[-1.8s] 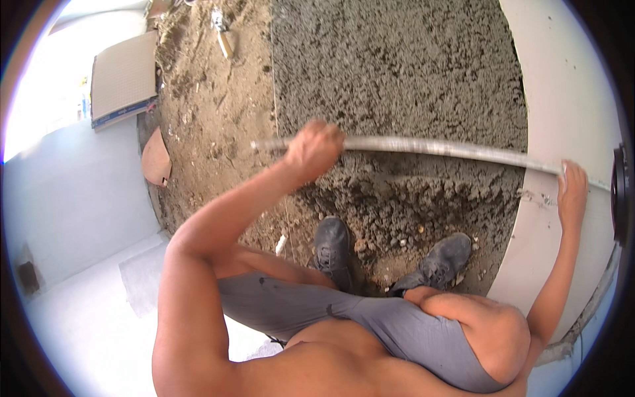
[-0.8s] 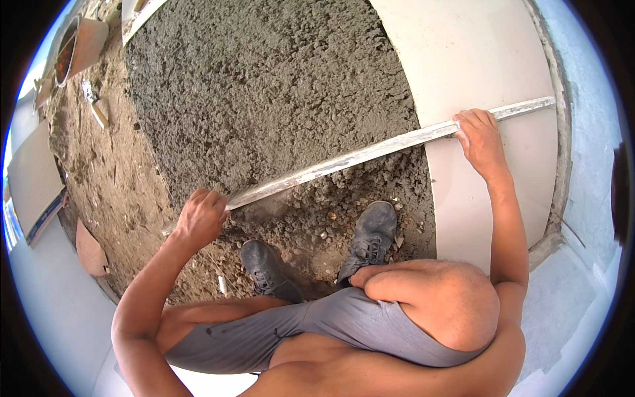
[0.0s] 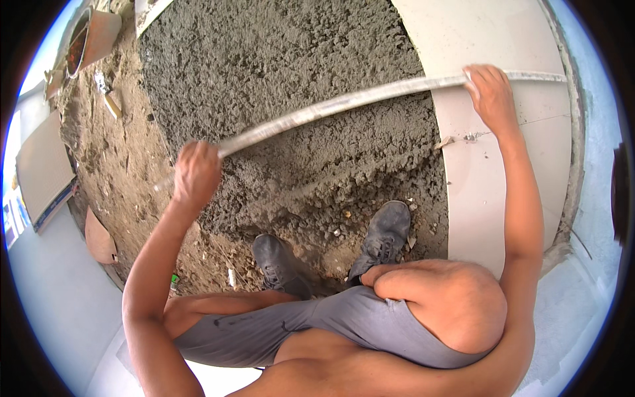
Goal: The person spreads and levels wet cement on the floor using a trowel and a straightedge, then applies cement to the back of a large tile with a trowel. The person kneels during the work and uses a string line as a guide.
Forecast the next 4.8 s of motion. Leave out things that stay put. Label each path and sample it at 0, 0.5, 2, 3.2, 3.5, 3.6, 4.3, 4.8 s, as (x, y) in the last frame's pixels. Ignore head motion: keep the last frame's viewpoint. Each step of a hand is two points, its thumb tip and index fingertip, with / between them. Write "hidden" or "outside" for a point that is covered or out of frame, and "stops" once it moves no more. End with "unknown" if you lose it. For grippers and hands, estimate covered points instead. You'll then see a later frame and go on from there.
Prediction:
long metal straightedge: (357, 98) (362, 127) (530, 260) (414, 373) (395, 344) stops
left hand: (216, 155)/(213, 150) (227, 182)/(229, 174) (102, 354)/(122, 345) (65, 214)/(72, 212) (74, 242)/(76, 223) (87, 257)/(89, 237) (122, 280)/(132, 267) (115, 293)/(130, 286)
right hand: (470, 82)/(468, 68) (477, 103)/(474, 88) unknown

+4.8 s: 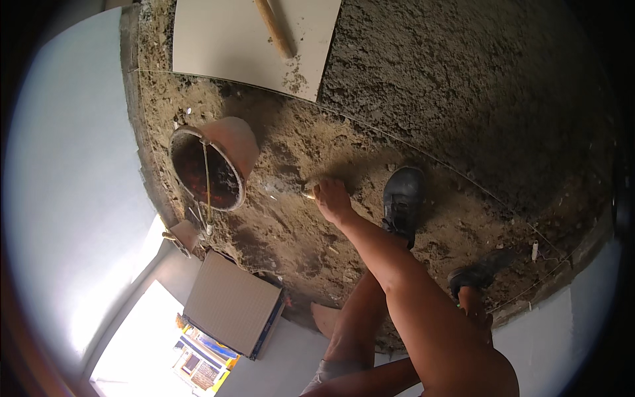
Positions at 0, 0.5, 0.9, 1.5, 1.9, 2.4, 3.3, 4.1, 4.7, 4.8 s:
rounded-tip trowel with wooden handle: (298, 191) (445, 200) (524, 262) (535, 212) (423, 145) (376, 106) (450, 19) hidden hidden hidden
left hand: (477, 352)/(481, 334) (461, 366)/(466, 350) (452, 347)/(459, 328) (464, 342)/(469, 323) (485, 334)/(486, 319) (494, 334)/(494, 321) (481, 330)/(486, 313) (486, 325)/(488, 310) (476, 333)/(479, 310) (474, 333)/(478, 310)
right hand: (322, 196)/(322, 188) (435, 243)/(444, 231) (506, 277)/(499, 285) (517, 238)/(527, 234) (447, 174)/(458, 168) (407, 136)/(421, 125) (469, 67)/(477, 71) unknown

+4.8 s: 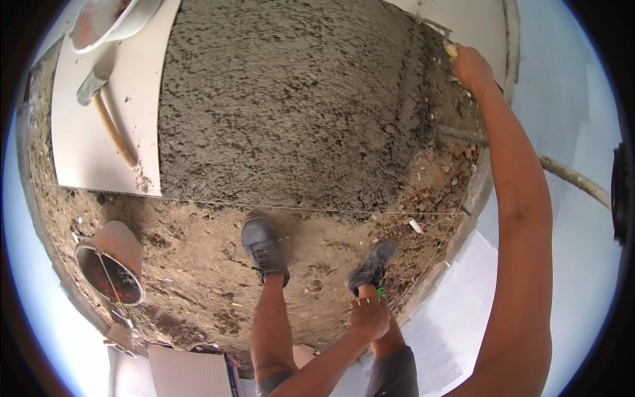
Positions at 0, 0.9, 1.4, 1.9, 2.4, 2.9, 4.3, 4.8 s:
rounded-tip trowel with wooden handle: (437, 30) (379, 61) (379, 145) (368, 194) (345, 223) (353, 217) (437, 253) (318, 291)
left hand: (387, 317)/(379, 299) (369, 321)/(361, 306) (363, 325)/(355, 312) (361, 326)/(355, 311) (357, 325)/(352, 309) (354, 325)/(347, 310) (312, 371)/(290, 362) (308, 375)/(295, 369)
right hand: (453, 58)/(456, 49) (415, 62)/(403, 66) (402, 162)/(390, 165) (386, 218)/(377, 222) (379, 238)/(383, 231) (393, 230)/(396, 221) (446, 275)/(446, 269) (330, 342)/(335, 334)

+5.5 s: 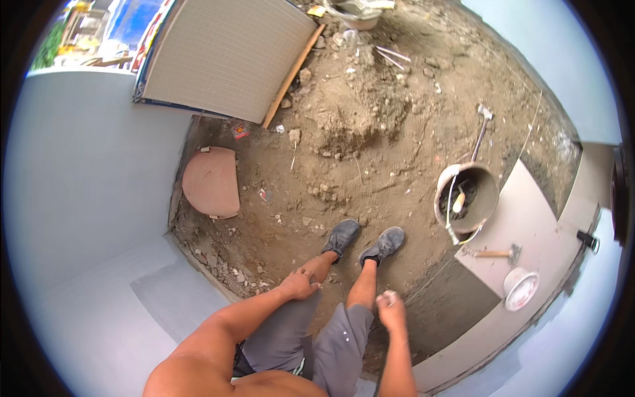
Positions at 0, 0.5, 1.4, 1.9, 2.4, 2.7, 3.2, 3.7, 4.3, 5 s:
square-blade trowel with wooden handle: (365, 5) (365, 5) (365, 5) (367, 11) outside (365, 1) (358, 1) outside outside (234, 37)
left hand: (319, 286)/(309, 271) (288, 252)/(287, 253) (151, 91)/(134, 94) unknown
right hand: (383, 299)/(385, 295) (386, 314)/(391, 309) (399, 30)/(409, 30) (384, 12)/(387, 6) outside (381, 9)/(389, 5) (368, 10)/(378, 10) (366, 10)/(375, 9) (366, 0)/outside (252, 41)/(249, 36)

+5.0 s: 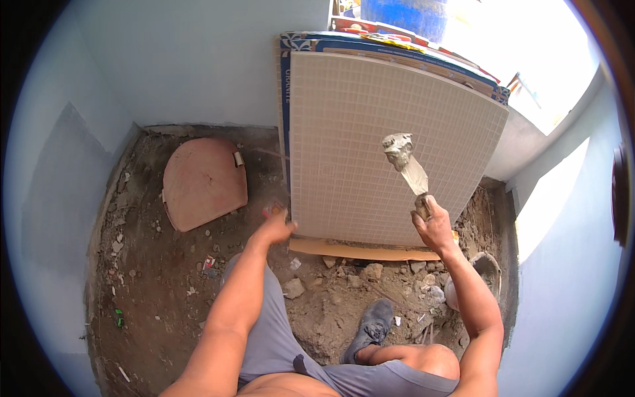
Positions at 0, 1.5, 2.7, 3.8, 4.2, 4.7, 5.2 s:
square-blade trowel with wooden handle: (415, 181) (367, 103) (463, 142) (342, 189) (342, 209) (338, 209) (328, 232)
left hand: (296, 224)/(287, 209) (326, 288)/(319, 277) (321, 300)/(318, 283) (314, 296)/(317, 294) (323, 299)/(316, 292) (315, 299)/(317, 295) (315, 300)/(318, 297)
right hand: (415, 212)/(422, 205) (369, 135)/(372, 134) (468, 163)/(456, 165) (360, 205)/(366, 198) (365, 227)/(367, 221) (359, 229)/(357, 218) (347, 246)/(347, 238)

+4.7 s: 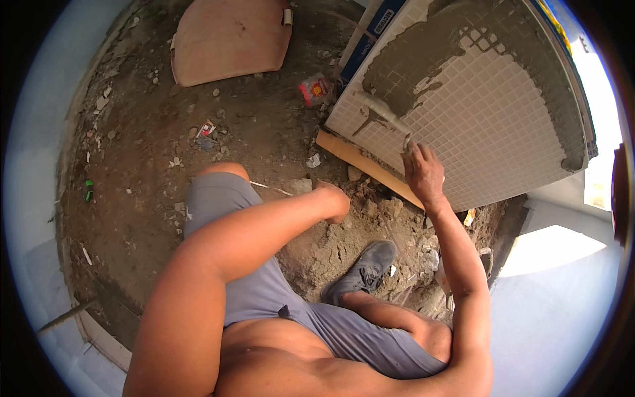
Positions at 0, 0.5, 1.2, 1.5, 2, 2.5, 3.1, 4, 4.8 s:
square-blade trowel with wooden handle: (394, 122) (364, 140) (414, 93) (367, 143) (420, 92) (501, 32) (492, 5) (558, 165) (500, 180)
left hand: (323, 215)/(324, 209) (322, 216)/(325, 211) (327, 215)/(321, 206) (324, 215)/(321, 209) (327, 216)/(326, 208) (327, 214)/(322, 205) (332, 214)/(325, 200) (322, 206)/(322, 184) (312, 202)/(313, 180)
right hand: (406, 156)/(411, 143) (378, 166)/(382, 156) (418, 134)/(426, 121) (381, 166)/(386, 158) (427, 128)/(432, 118) (497, 75)/(506, 67) (501, 45)/(503, 41) (548, 181)/(542, 178) (490, 195)/(477, 190)

